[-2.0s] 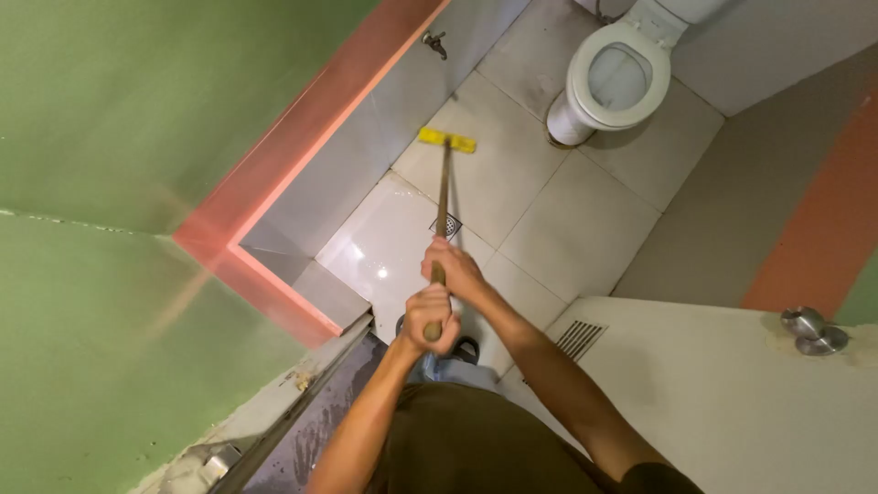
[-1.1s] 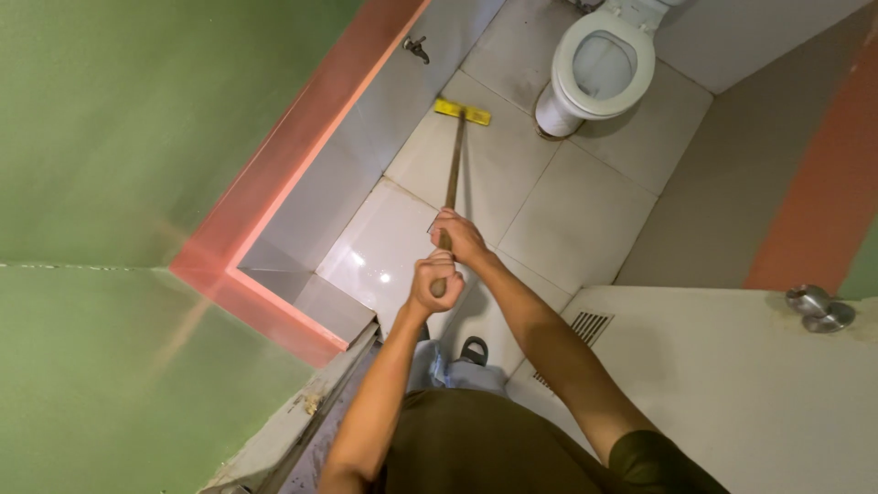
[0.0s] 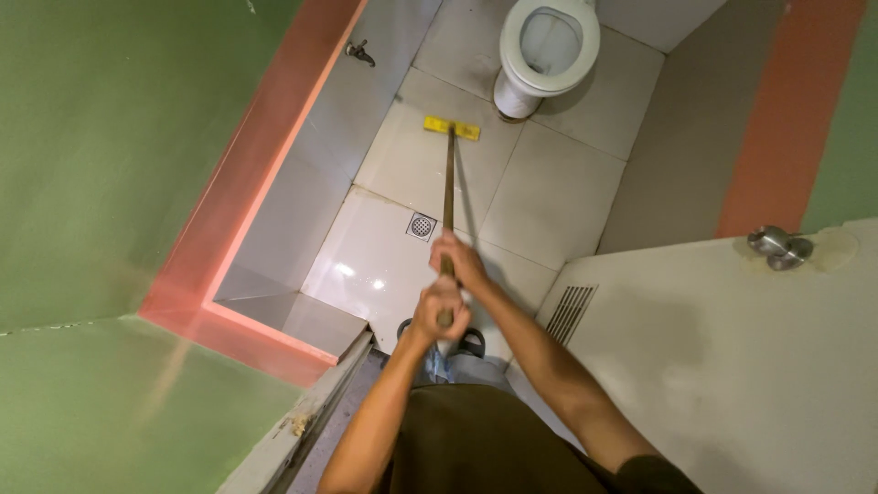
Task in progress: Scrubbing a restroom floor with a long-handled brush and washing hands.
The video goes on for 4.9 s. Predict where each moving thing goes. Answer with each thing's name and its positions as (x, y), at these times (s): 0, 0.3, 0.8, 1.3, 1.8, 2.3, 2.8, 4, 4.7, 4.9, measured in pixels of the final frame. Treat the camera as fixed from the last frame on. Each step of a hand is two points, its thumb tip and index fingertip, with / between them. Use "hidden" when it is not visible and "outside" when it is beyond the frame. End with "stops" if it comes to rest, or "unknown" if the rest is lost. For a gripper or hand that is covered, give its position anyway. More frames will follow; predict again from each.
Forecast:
long-handled yellow scrub brush: (449, 213) (447, 240) (456, 228) (460, 215) (450, 230) (454, 250) (477, 268) (519, 249) (529, 269) (548, 253)
left hand: (467, 305)/(452, 316) (478, 340)/(459, 353) (483, 322)/(466, 335) (491, 310)/(472, 325) (478, 303)/(456, 327) (477, 338)/(456, 357) (496, 374)/(471, 385) (538, 360)/(516, 363) (521, 381)/(489, 381) (540, 348)/(513, 351)
right hand: (433, 258)/(438, 264) (434, 282)/(434, 289) (440, 274)/(442, 277) (453, 264)/(451, 267) (432, 269)/(441, 271) (431, 288)/(442, 291) (443, 304)/(462, 317) (485, 288)/(497, 291) (475, 304)/(490, 314) (498, 283)/(510, 295)

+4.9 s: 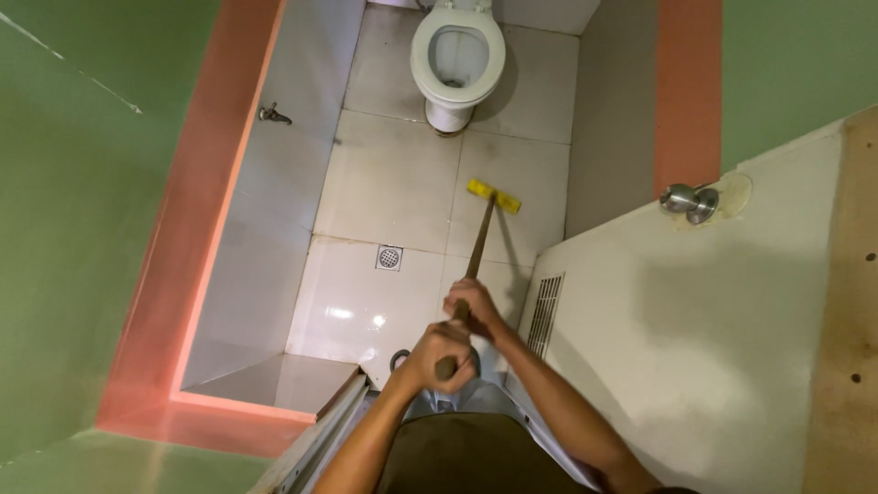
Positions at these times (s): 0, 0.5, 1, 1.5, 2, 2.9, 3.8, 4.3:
long-handled yellow scrub brush: (475, 263) (500, 272) (545, 190) (483, 235) (505, 173) (459, 253) (426, 250) (387, 255)
left hand: (476, 362)/(452, 371) (503, 388)/(483, 391) (556, 273)/(538, 276) (503, 355)/(483, 358) (520, 247)/(502, 256) (501, 360)/(485, 372) (459, 348)/(442, 368) (418, 349)/(402, 364)
right hand: (442, 302)/(456, 311) (469, 317)/(488, 322) (519, 220)/(530, 230) (458, 289)/(471, 292) (481, 213)/(493, 214) (438, 295)/(463, 296) (423, 293)/(436, 293) (387, 295)/(400, 296)

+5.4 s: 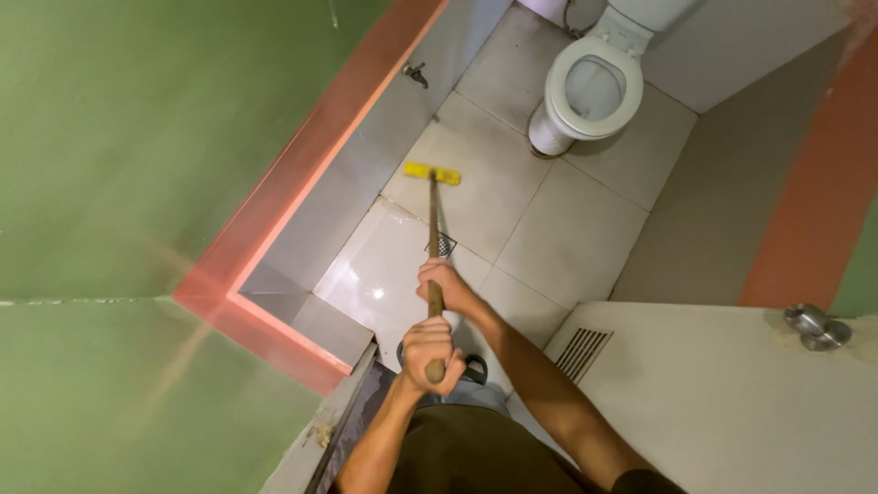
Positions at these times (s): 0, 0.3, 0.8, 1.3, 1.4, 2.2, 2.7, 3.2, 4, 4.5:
long-handled yellow scrub brush: (434, 250) (426, 252) (436, 229) (519, 151) (521, 154) (509, 174) (477, 201) (499, 157) (522, 115) (532, 102)
left hand: (462, 345)/(442, 369) (437, 342)/(416, 370) (436, 292)/(431, 330) (524, 205)/(521, 235) (527, 201)/(520, 236) (524, 241)/(516, 258) (492, 263)/(487, 296) (507, 202)/(505, 234) (551, 156)/(545, 186) (558, 141)/(552, 170)
right hand: (415, 289)/(433, 295) (404, 289)/(421, 294) (404, 264)/(423, 272) (478, 200)/(497, 200) (477, 204)/(496, 202) (470, 229)/(483, 227) (453, 254)/(455, 250) (471, 206)/(476, 203) (488, 171)/(490, 164) (498, 155)/(504, 154)

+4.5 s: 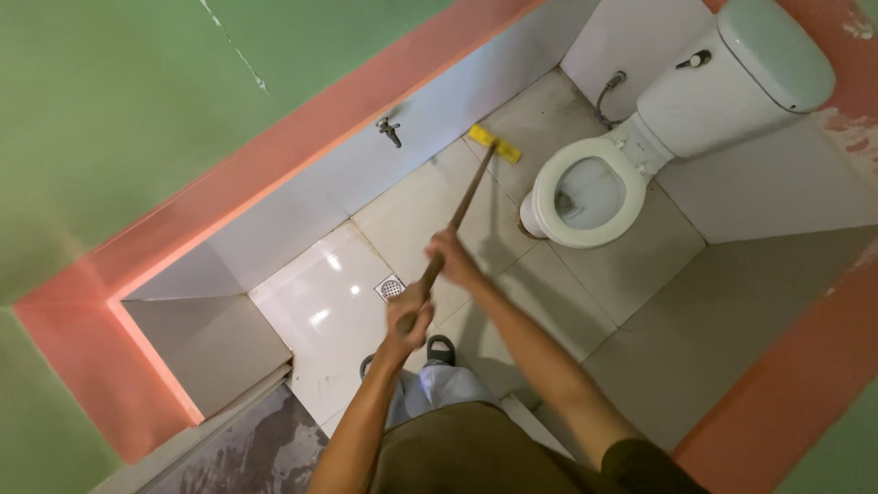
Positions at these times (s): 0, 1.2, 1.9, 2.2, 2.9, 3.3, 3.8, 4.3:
long-handled yellow scrub brush: (456, 222) (461, 268) (480, 240) (544, 179) (516, 200) (405, 293) (265, 401) (394, 314)
left hand: (432, 297)/(421, 322) (432, 369)/(417, 399) (460, 323)/(442, 349) (544, 255)/(527, 266) (517, 274)/(497, 293) (366, 420)/(351, 438) outside (349, 404)/(326, 429)
right hand: (424, 252)/(430, 253) (412, 321)/(426, 309) (438, 280)/(448, 270) (524, 233)/(516, 206) (487, 235)/(490, 225) (375, 323)/(380, 316) (267, 413)/(253, 398) (383, 321)/(388, 318)

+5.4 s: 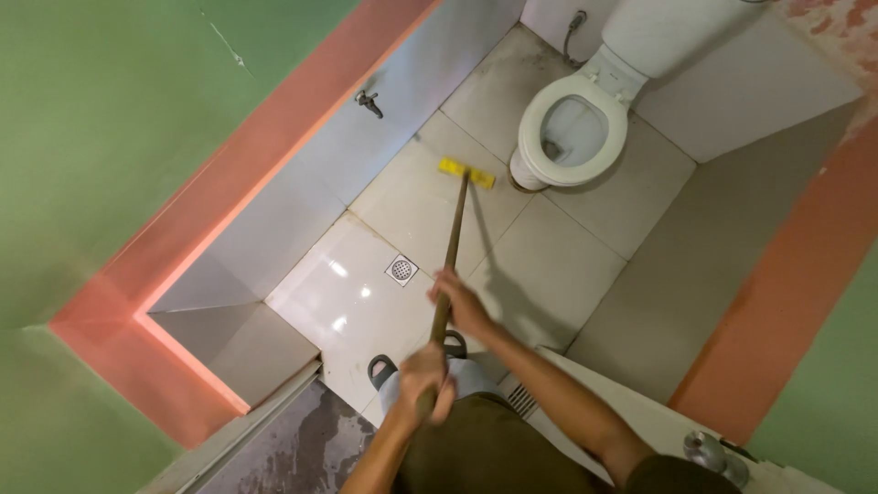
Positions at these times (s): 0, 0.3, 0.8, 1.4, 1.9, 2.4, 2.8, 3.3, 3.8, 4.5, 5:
long-handled yellow scrub brush: (449, 268) (479, 211) (341, 326) (394, 276) (415, 287) (488, 194) (486, 180) (481, 219) (416, 272) (355, 291) (384, 248)
left hand: (454, 372)/(439, 393) (493, 291)/(477, 309) (318, 472)/(310, 491) (369, 362)/(353, 388) (405, 391)/(385, 420) (498, 268)/(483, 282) (497, 256)/(482, 271) (500, 315)/(490, 327) (415, 389)/(402, 407) (338, 396)/(320, 419) (370, 338)/(356, 360)
right hand: (434, 306)/(435, 297) (466, 244)/(470, 233) (331, 361)/(337, 353) (393, 302)/(382, 292) (397, 316)/(401, 314) (472, 244)/(468, 236) (466, 221)/(467, 222) (467, 255)/(465, 248) (394, 312)/(408, 322) (356, 331)/(348, 318) (381, 281)/(389, 278)

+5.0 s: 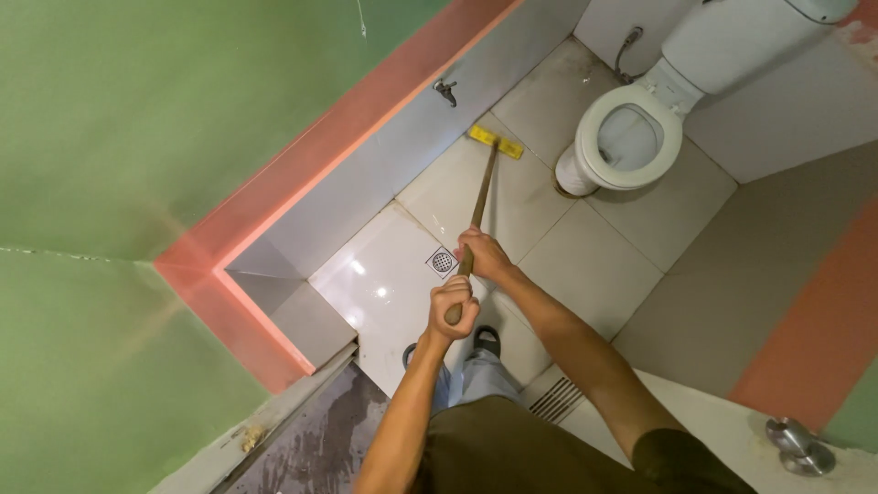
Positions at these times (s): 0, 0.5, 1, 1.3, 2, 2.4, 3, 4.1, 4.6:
long-handled yellow scrub brush: (477, 217) (462, 306) (510, 248) (520, 254) (558, 268) (514, 305) (525, 337) (705, 245) (714, 257)
left hand: (478, 293)/(462, 313) (443, 416)/(414, 429) (520, 333)/(504, 356) (528, 328)/(510, 354) (544, 345)/(519, 358) (487, 389)/(461, 397) (488, 435)/(465, 440) (711, 321)/(689, 328) (712, 325)/(684, 331)
right hand: (456, 255)/(464, 252) (426, 335)/(437, 343) (486, 289)/(481, 281) (481, 292)/(484, 288) (512, 292)/(518, 296) (469, 318)/(480, 334) (478, 350)/(488, 361) (647, 270)/(656, 282) (651, 275)/(654, 284)

